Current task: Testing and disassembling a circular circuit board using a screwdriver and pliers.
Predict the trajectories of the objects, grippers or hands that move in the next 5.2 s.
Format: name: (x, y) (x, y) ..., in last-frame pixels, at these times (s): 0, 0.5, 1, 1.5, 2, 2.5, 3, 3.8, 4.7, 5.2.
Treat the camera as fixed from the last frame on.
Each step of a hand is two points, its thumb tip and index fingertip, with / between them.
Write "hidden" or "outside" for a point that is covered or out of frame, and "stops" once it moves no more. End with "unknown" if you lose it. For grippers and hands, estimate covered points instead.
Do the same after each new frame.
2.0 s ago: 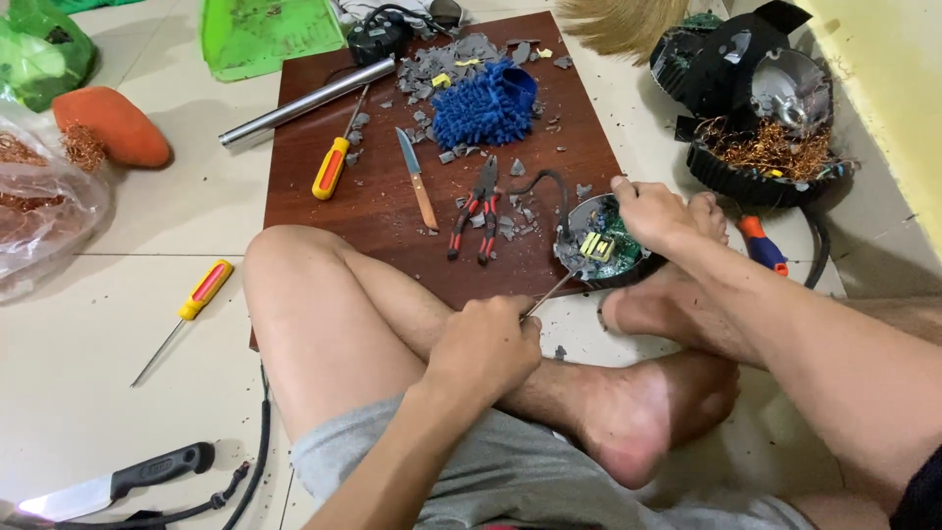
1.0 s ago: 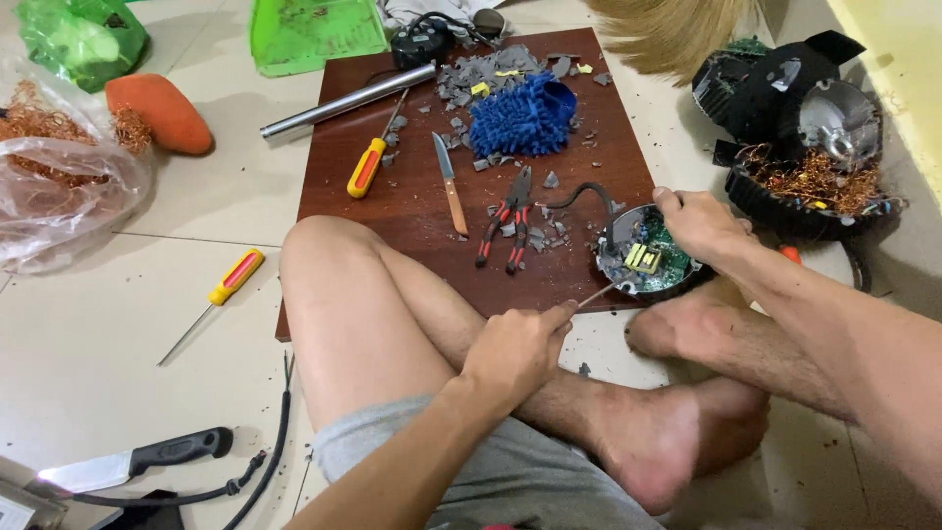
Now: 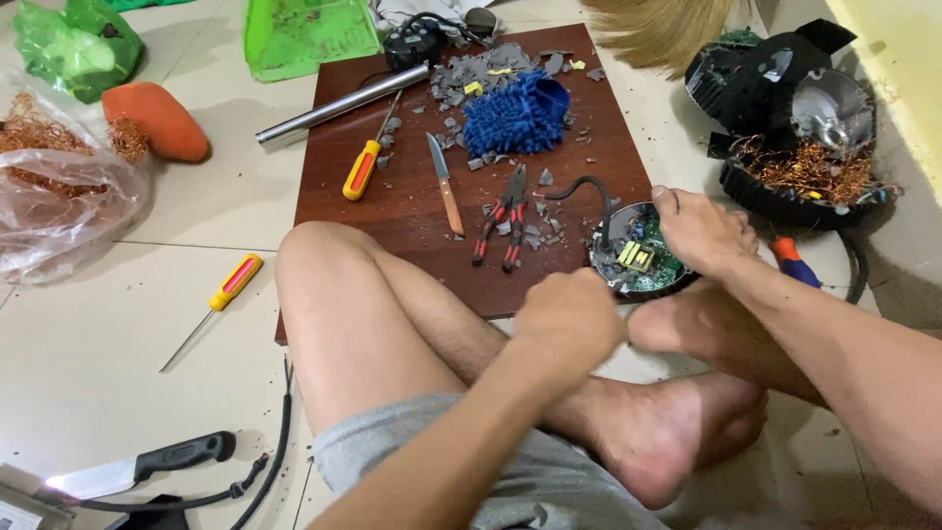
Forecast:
round black housing with green circuit board: (643, 252) (642, 238) (637, 253) (626, 254) (638, 255) (637, 256) (632, 258) (635, 259) (626, 260) (623, 256)
blue-handled screwdriver: (584, 302) (592, 297) (579, 280) (566, 264) (575, 291) (587, 289) hidden hidden (569, 289) (563, 303)
left hand: (596, 316)/(590, 312) (584, 306)/(582, 303) (570, 286)/(572, 294) (560, 275)/(565, 270) (567, 285)/(580, 296) (582, 282)/(589, 293) (585, 299)/(587, 301) (601, 299)/(578, 299) (566, 297)/(574, 290) (567, 309)/(575, 298)
right hand: (665, 188)/(660, 212) (677, 180)/(675, 199) (666, 180)/(662, 195) (655, 183)/(643, 190) (674, 186)/(662, 193) (662, 191)/(665, 196) (660, 187)/(654, 211) (659, 194)/(649, 210) (622, 238)/(639, 220) (633, 228)/(658, 200)

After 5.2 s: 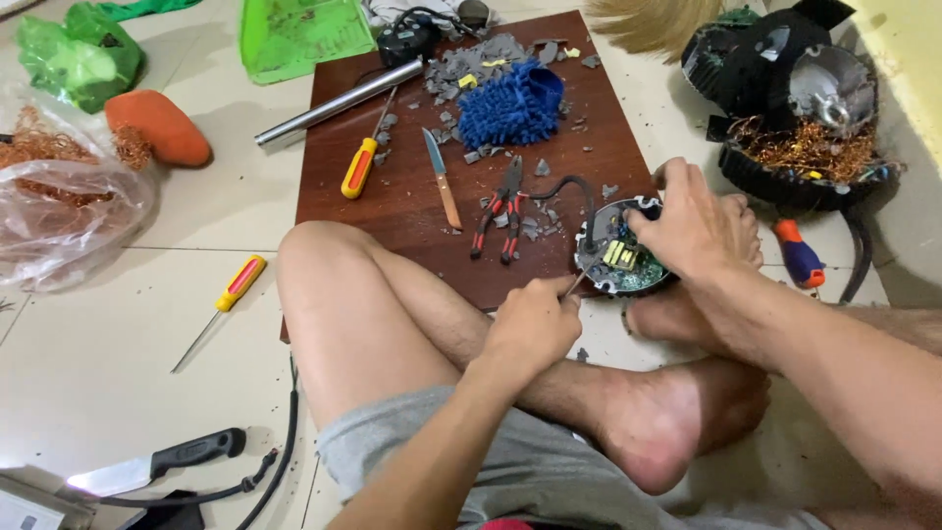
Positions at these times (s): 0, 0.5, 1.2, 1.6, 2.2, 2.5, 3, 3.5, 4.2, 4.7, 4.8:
blue-handled screwdriver: (565, 296) (568, 298) (570, 286) (577, 264) (557, 276) (557, 274) (556, 270) (589, 258) (575, 261) (588, 272) (582, 283)
left hand: (569, 302)/(577, 291) (568, 314)/(573, 300) (569, 306)/(575, 285) (562, 282)/(578, 265) (558, 266)/(566, 260) (586, 297)/(585, 294) (554, 263)/(562, 263) (585, 270)/(592, 269) (567, 277)/(570, 268) (572, 306)/(584, 279) (581, 293)/(586, 278)
right hand: (635, 219)/(659, 190) (628, 234)/(629, 223) (657, 189)/(675, 200) (645, 184)/(683, 206) (665, 182)/(656, 218) (655, 192)/(652, 212) (656, 185)/(660, 208) (652, 182)/(658, 209) (657, 189)/(649, 215) (659, 186)/(658, 194) (662, 189)/(654, 224)

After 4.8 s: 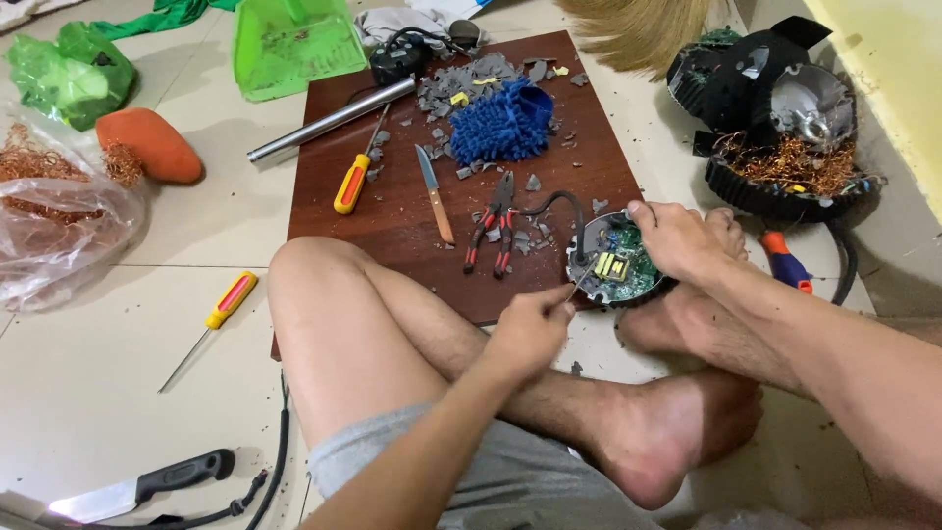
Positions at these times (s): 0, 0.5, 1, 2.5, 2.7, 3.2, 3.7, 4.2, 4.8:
round black housing with green circuit board: (617, 259) (608, 256) (611, 256) (614, 262) (608, 261) (604, 264) (600, 265) (593, 254) (594, 260)
blue-handled screwdriver: (567, 297) (549, 298) (547, 310) (416, 236) stops
red and black pliers: (496, 219) (496, 219) (496, 219) (510, 228) (557, 261) (563, 262) (569, 274) (599, 277) (560, 261)
left hand: (566, 307)/(571, 292) (550, 304)/(557, 288) (547, 325)/(553, 301) (483, 255)/(472, 249) (521, 278)/(516, 261) (530, 252)/(519, 250) (537, 282)/(529, 295) (617, 276)/(626, 297) (522, 272)/(517, 265)
right hand: (643, 204)/(637, 238) (607, 240)/(633, 220) (605, 237)/(625, 225) (609, 245)/(636, 235) (639, 213)/(626, 232) (651, 219)/(638, 213) (636, 216)/(636, 230) (632, 208)/(666, 208) (630, 218)/(636, 227)

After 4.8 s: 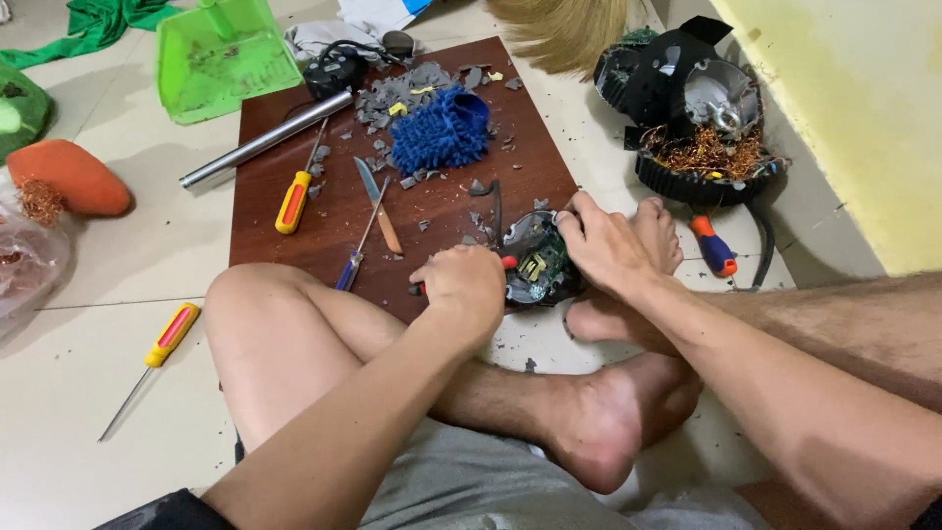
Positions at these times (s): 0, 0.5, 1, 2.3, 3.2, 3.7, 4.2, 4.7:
round black housing with green circuit board: (540, 259) (537, 264) (538, 258) (534, 274) (532, 278) (542, 278) (536, 265) (533, 260)
red and black pliers: (508, 262) (503, 266) (504, 289) (487, 262) (494, 267) (508, 278) (544, 297) (552, 292)
left hand: (473, 276)/(468, 269) (489, 261)/(478, 241) (524, 291)/(523, 294) (467, 259)/(461, 237) (481, 264)/(469, 261) (488, 312)/(485, 317) (568, 295)/(577, 312) (573, 323)/(574, 323)
right hand: (569, 216)/(577, 224) (570, 224)/(574, 234) (562, 224)/(573, 226) (550, 229)/(549, 237) (555, 227)/(553, 235) (559, 229)/(563, 242) (552, 214)/(562, 229) (558, 208)/(562, 227)

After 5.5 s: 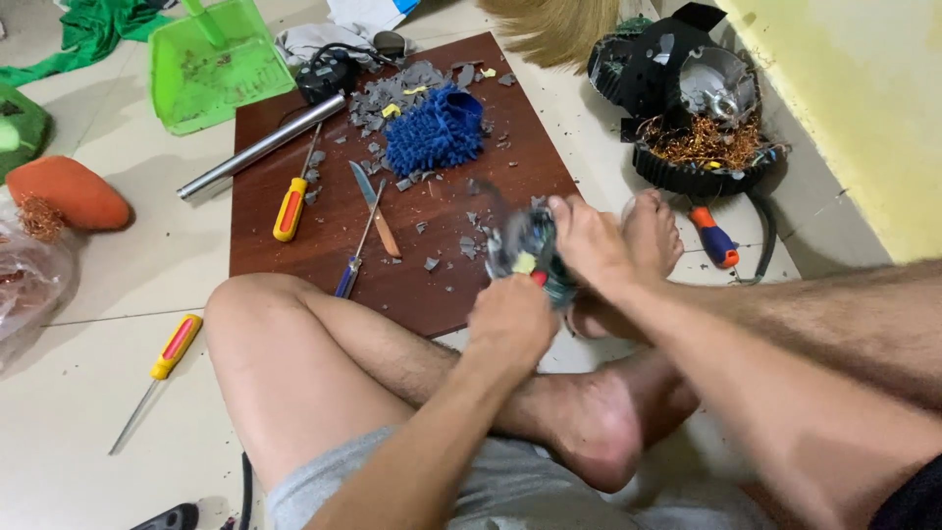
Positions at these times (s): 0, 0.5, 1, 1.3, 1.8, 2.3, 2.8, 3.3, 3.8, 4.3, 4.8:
round black housing with green circuit board: (530, 253) (538, 247) (529, 227) stops
red and black pliers: (540, 275) (506, 282) (496, 266) (487, 266) (488, 265) (489, 260) (485, 263) (472, 247) (468, 247) (449, 234) (460, 257)
left hand: (533, 308)/(523, 307) (495, 300)/(480, 297) (487, 293)/(476, 292) (490, 286)/(479, 289) (487, 285)/(475, 285) (498, 287)/(484, 300) (492, 287)/(481, 295) (460, 262)/(452, 243) (446, 254)/(451, 237) (426, 258)/(429, 218) (446, 282)/(434, 265)
right hand: (551, 202)/(560, 222) (568, 198)/(578, 190) (540, 231)/(535, 214) (547, 218)/(544, 209) (534, 221)/(525, 192) (540, 211)/(534, 199) (592, 178)/(595, 173) (556, 169)/(561, 173) (640, 129)/(655, 141) (555, 179)/(530, 198) (608, 152)/(622, 174)

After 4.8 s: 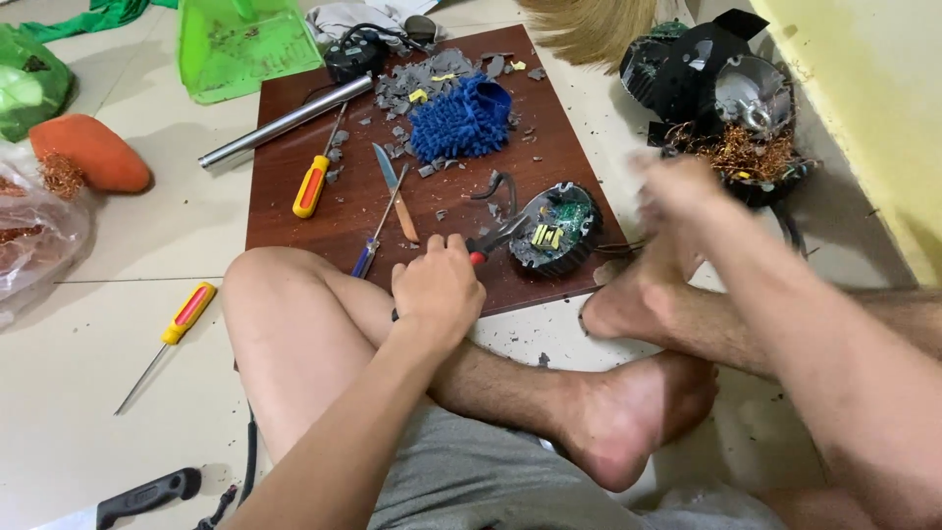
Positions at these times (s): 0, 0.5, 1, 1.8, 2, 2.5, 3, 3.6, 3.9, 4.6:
round black housing with green circuit board: (555, 230) (552, 257) (546, 257) (551, 256) (551, 265) (555, 255) stops
red and black pliers: (480, 252) (512, 264) (497, 302) (516, 274) (516, 281) (504, 269) (491, 266) (482, 261) (486, 278) (491, 304)
left hand: (464, 276)/(453, 258) (507, 290)/(493, 292) (516, 301)/(517, 314) (493, 278)/(485, 287) (490, 280)/(486, 274) (486, 286)/(479, 278) (490, 283)/(477, 283) (468, 281)/(466, 276) (475, 296)/(472, 289) (473, 319)/(469, 298)
right hand: (637, 156)/(649, 180) (583, 261)/(588, 212) (565, 265)/(568, 209) (569, 259)/(573, 212) (582, 258)/(584, 216) (565, 246)/(553, 229) (558, 249)/(552, 236) (624, 162)/(617, 164) (627, 164)/(617, 154) (622, 171)/(622, 164)

